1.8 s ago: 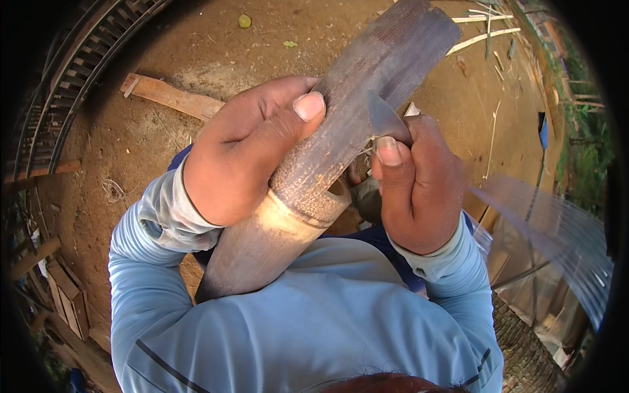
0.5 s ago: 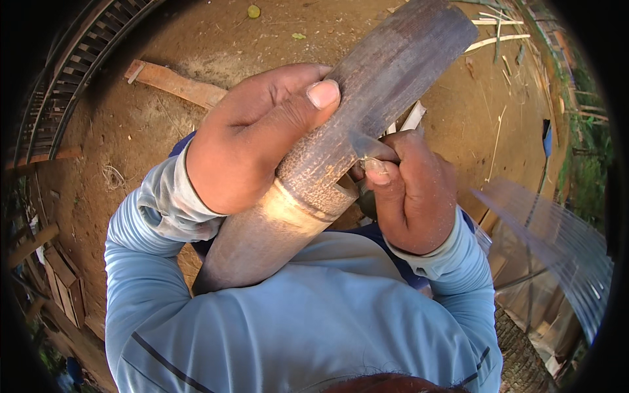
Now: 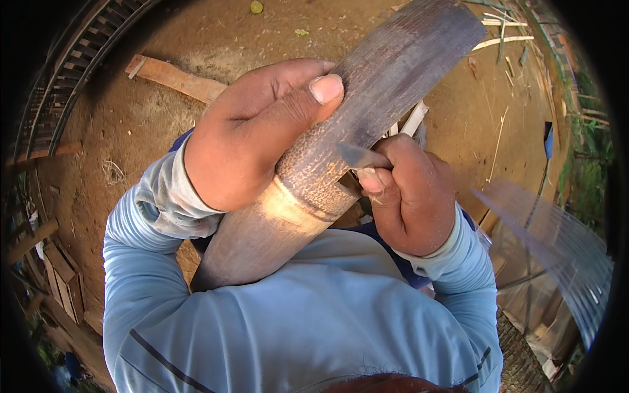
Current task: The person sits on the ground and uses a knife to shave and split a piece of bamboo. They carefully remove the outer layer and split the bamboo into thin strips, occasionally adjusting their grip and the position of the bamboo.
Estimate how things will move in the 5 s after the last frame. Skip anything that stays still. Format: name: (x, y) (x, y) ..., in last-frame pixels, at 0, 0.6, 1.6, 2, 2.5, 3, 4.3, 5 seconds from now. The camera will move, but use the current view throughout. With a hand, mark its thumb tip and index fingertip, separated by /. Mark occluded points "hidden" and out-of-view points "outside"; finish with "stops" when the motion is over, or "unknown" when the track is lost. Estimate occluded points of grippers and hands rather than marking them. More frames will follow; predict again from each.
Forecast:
notched bamboo tube: (314, 189) (310, 191) (285, 174) (275, 169) (316, 178) (326, 171) (340, 190) (340, 190)
small knife with black handle: (366, 157) (365, 149) (394, 138) (368, 152) (401, 151) (387, 183) (382, 155) (380, 157)
left hand: (347, 83)/(370, 106) (341, 87)/(365, 100) (277, 279)/(228, 119) (276, 250)/(250, 133) (307, 255)/(318, 137) (309, 210)/(335, 159) outside outside
right hand: (362, 163)/(377, 156) (350, 181)/(361, 171) (384, 152)/(383, 130) (359, 163)/(359, 148) (389, 162)/(388, 141) (360, 207)/(365, 158) (363, 173)/(367, 139) (361, 173)/(364, 140)

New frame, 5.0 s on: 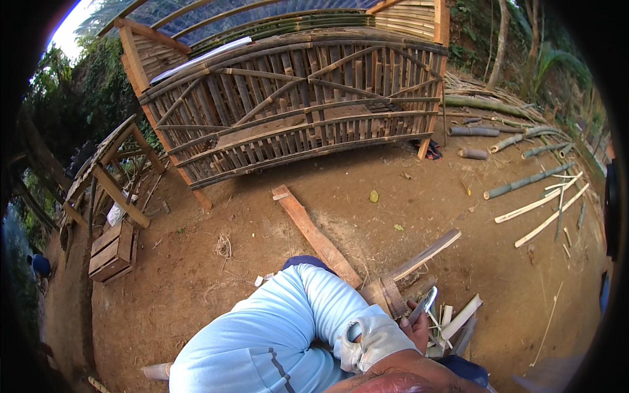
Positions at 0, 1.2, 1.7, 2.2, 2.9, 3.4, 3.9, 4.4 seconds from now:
notched bamboo tube: (385, 297) (385, 297) (385, 297) (382, 302) (385, 308) (377, 307) stops
small knife with black handle: (417, 311) (412, 310) (408, 316) (408, 315) (443, 299) (430, 264) (427, 247) (422, 250)
left hand: outside outside (384, 261)/(388, 234) (405, 278)/(406, 266) (405, 262)/(410, 289) (357, 325)/(386, 289) (353, 320)/(383, 289) (358, 322)/(385, 286)
right hand: (401, 317)/(411, 301) (397, 316)/(405, 302) (398, 319)/(403, 308) (395, 320)/(401, 312) (439, 304)/(435, 301) (432, 273)/(435, 275) (430, 256)/(431, 256) (424, 258)/(426, 260)

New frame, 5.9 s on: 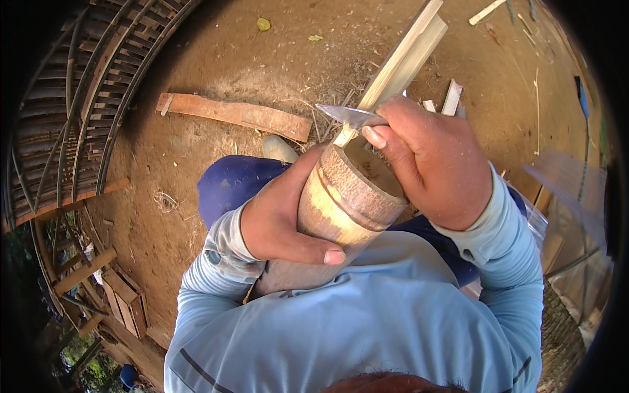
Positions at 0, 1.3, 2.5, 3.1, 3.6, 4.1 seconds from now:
notched bamboo tube: (352, 201) (351, 195) (356, 189) (342, 185) (348, 190) (357, 193)
small knife with black handle: (355, 117) (375, 85) (359, 124) (405, 109) (420, 105) (439, 94)
left hand: (342, 264)/(352, 147) (364, 258)/(325, 61) (371, 234)/(377, 111) (359, 229)/(329, 59) (365, 220)/(321, 60) (362, 218)/(352, 82)
right hand: (376, 130)/(385, 127) (387, 107)/(390, 110) (378, 144)/(391, 142) (387, 138)/(390, 134) (379, 149)/(391, 119) (435, 124)/(424, 107)

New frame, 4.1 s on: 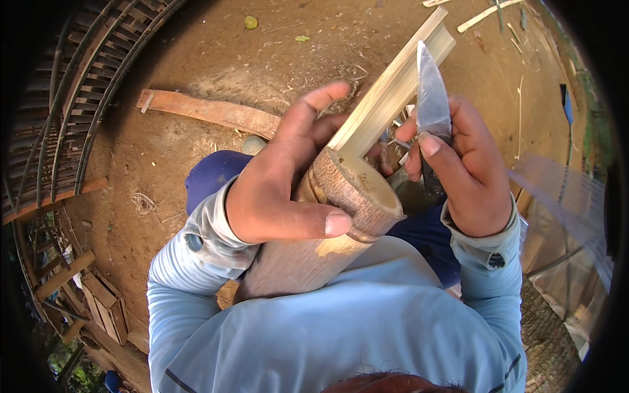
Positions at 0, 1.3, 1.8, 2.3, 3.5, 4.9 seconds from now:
notched bamboo tube: (349, 201) (335, 191) (341, 181) (342, 175) (326, 182) (323, 182)
small knife with black handle: (432, 103) (381, 66) (381, 71) (380, 80) (382, 64) (355, 140)
left hand: (358, 228)/(344, 87) (127, 130)/(389, 18) (395, 42)/(414, 34) (404, 56)/(411, 43) (164, 143)/(362, 37) (131, 130)/(339, 83)
right hand: (428, 133)/(416, 116) (398, 86)/(401, 89) (397, 91)/(406, 99) (394, 99)/(406, 112) (395, 88)/(406, 103) (371, 153)/(379, 152)

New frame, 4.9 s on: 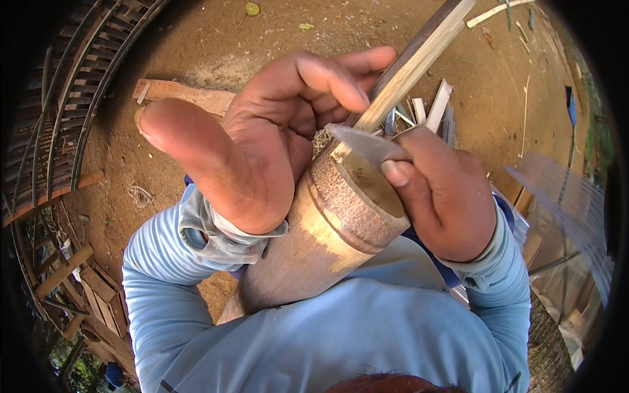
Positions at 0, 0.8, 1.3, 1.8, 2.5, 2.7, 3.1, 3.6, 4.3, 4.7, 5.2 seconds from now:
small knife with black handle: (374, 147) (414, 69) (405, 81) (380, 120) (415, 67) (401, 82) (401, 93) (400, 103) (370, 145) (399, 86) (381, 121)
left hand: (112, 145)/(367, 88) (117, 162)/(394, 25) (128, 163)/(390, 31) (137, 160)/(378, 72) (127, 183)/(378, 26) (135, 156)/(394, 35) (135, 145)/(382, 43) (143, 146)/(385, 62) (133, 148)/(360, 78) (135, 143)/(378, 48) (137, 126)/(368, 101)
right hand: (392, 165)/(398, 162) (439, 99)/(436, 87) (428, 110)/(437, 113) (406, 146)/(415, 140) (438, 105)/(439, 94) (426, 112)/(427, 98) (419, 123)/(423, 110) (420, 131)/(420, 119) (400, 167)/(396, 150) (414, 122)/(414, 108) (403, 151)/(403, 140)

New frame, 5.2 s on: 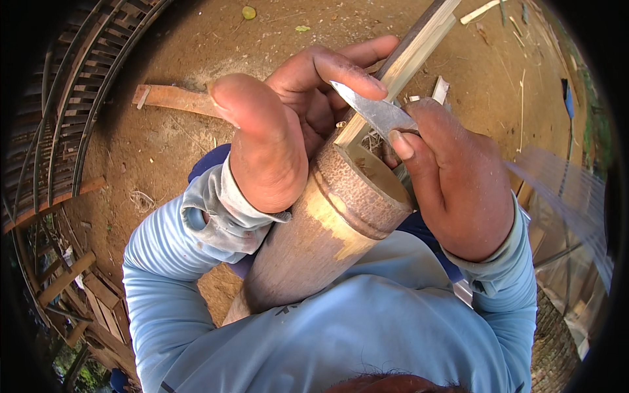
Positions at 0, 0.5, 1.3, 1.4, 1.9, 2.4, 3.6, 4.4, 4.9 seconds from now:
notched bamboo tube: (352, 201) (351, 201) (351, 203) (353, 203) (349, 197) (345, 202) (340, 207) (341, 202) (347, 197)
small knife with black handle: (380, 114) (362, 148) (417, 75) (416, 75) (399, 100) (406, 77) (394, 101) (369, 145) (422, 127)
left hand: (147, 118)/(367, 93) (155, 95)/(364, 97) (227, 54)/(404, 109) (214, 56)/(397, 111) (221, 45)/(385, 97) (97, 109)/(363, 13) (120, 113)/(380, 57) (138, 98)/(343, 122) (355, 128)/(348, 70)
right hand: (403, 141)/(402, 132) (395, 167)/(393, 151) (438, 105)/(434, 97) (437, 104)/(436, 100) (418, 126)/(419, 125) (425, 106)/(430, 104) (414, 132)/(412, 114) (399, 165)/(399, 157) (432, 147)/(429, 142)

